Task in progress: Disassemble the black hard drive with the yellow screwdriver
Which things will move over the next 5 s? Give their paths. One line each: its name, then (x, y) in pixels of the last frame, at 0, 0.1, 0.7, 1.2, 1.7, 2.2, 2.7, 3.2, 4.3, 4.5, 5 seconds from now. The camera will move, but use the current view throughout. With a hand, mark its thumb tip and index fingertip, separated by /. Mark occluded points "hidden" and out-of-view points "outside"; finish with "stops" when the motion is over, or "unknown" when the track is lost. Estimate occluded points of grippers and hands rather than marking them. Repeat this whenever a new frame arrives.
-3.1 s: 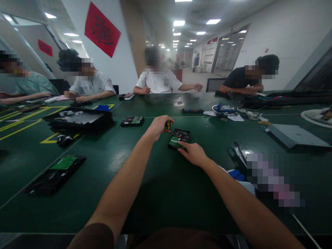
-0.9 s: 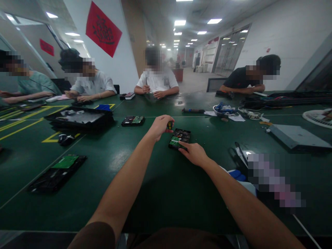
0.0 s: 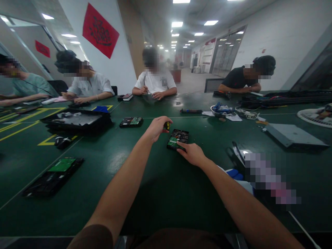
left hand: (170, 120)/(172, 122) (171, 119)/(172, 122) (172, 119)/(172, 121) (171, 120)/(173, 122) (171, 119)/(172, 121) (170, 119)/(172, 119) (174, 125)/(171, 118) (170, 122)/(174, 116) (171, 125)/(174, 117) (171, 125)/(176, 116) (173, 121)/(173, 117)

